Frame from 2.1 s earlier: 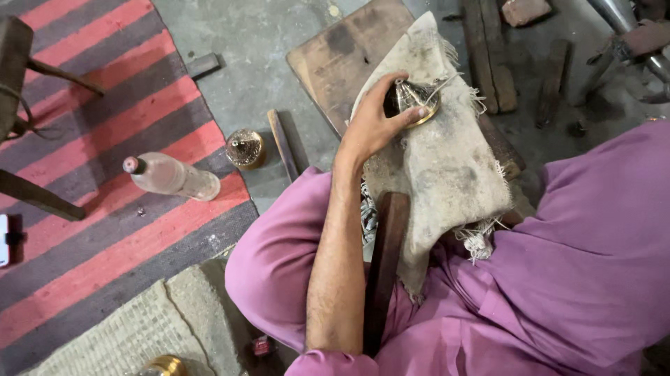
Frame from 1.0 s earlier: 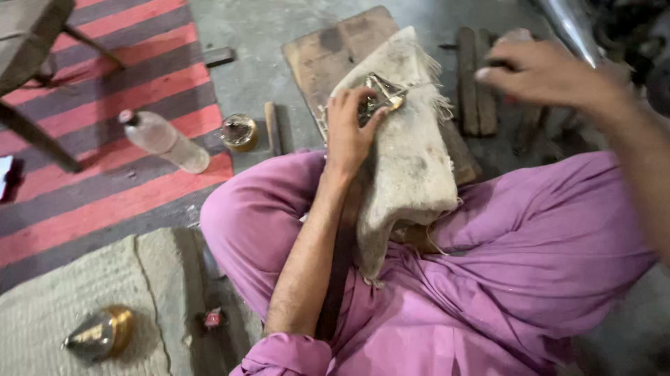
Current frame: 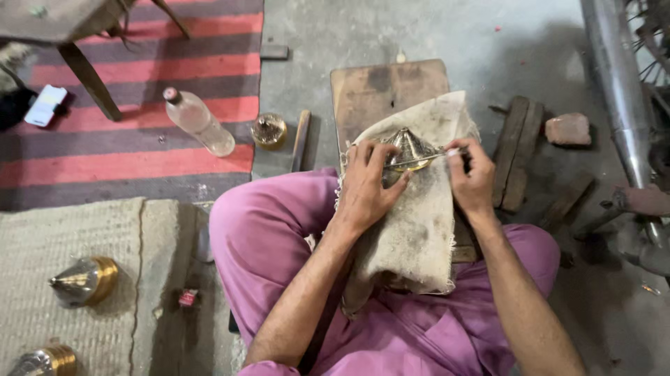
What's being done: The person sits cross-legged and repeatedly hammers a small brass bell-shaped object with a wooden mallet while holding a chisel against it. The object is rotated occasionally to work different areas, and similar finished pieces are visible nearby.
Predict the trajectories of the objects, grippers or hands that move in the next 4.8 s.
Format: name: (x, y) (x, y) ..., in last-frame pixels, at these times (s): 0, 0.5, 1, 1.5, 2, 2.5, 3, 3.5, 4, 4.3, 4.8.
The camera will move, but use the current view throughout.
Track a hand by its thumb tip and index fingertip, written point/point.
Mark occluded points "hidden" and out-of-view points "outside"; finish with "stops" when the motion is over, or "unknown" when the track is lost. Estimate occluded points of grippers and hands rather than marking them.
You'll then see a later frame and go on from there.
engraved brass cone: (408, 150) (394, 151) stops
brass bell-shaped piece with gold band: (269, 129) (269, 129) (270, 134) (284, 127) (399, 184) (486, 281) outside outside outside hidden hidden
small metal chisel with red wrap: (462, 156) (496, 167) (499, 206) (488, 211) (453, 250) (501, 328) outside outside outside (546, 262) (444, 145)
left hand: (402, 178)/(393, 151) (323, 141)/(317, 130) (293, 121)/(235, 101) (303, 134)/(277, 100) (396, 237)/(400, 143) (472, 322)/(530, 247) (326, 212)/(359, 180) (262, 250)/(282, 235) (286, 283)/(285, 278) (329, 288)/(333, 272) (359, 296)/(356, 287)
right hand: (449, 142)/(445, 140) (499, 177)/(493, 167) (496, 210)/(488, 200) (487, 209)/(481, 199) (457, 251)/(440, 202) (490, 310)/(484, 284) outside outside outside (551, 251)/(550, 245) (433, 149)/(443, 134)

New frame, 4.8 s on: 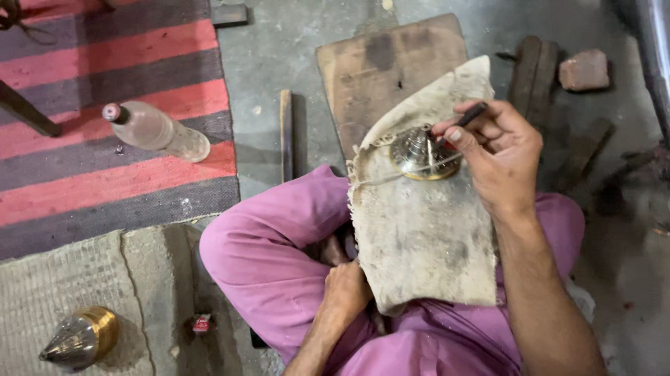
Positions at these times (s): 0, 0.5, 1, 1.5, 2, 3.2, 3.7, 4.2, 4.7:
dark wooden mallet: hidden (287, 275) (315, 181) (343, 121) (356, 123) (353, 121) (345, 115) (366, 106) (356, 116)
small metal chisel with red wrap: (462, 121) (459, 140) (465, 144) (460, 143) (457, 145) stops
left hand: (373, 276)/(368, 265) (284, 312)/(268, 250) (341, 212)/(322, 187) (320, 130)/(365, 80) (341, 128)/(387, 84) (332, 119)/(381, 79) (332, 115)/(384, 76) (337, 125)/(383, 72) (322, 140)/(354, 85)
right hand: (450, 127)/(459, 108) (447, 146)/(456, 126) (455, 148)/(466, 132) (451, 152)/(467, 127) (448, 149)/(463, 140) (448, 150)/(463, 140) (446, 151)/(456, 143) (445, 150)/(456, 134) (448, 147)/(450, 129)

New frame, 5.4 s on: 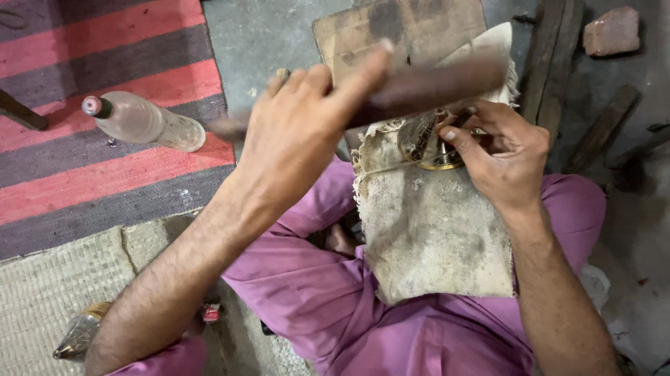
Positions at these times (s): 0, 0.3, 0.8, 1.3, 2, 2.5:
dark wooden mallet: (364, 101) (371, 101) (351, 104) (380, 93) (366, 87) (381, 65)
left hand: (339, 112)/(385, 48) (336, 108)/(385, 49) (333, 98)/(390, 49) (341, 106)/(385, 43) (332, 106)/(377, 38) (331, 91)/(384, 34)

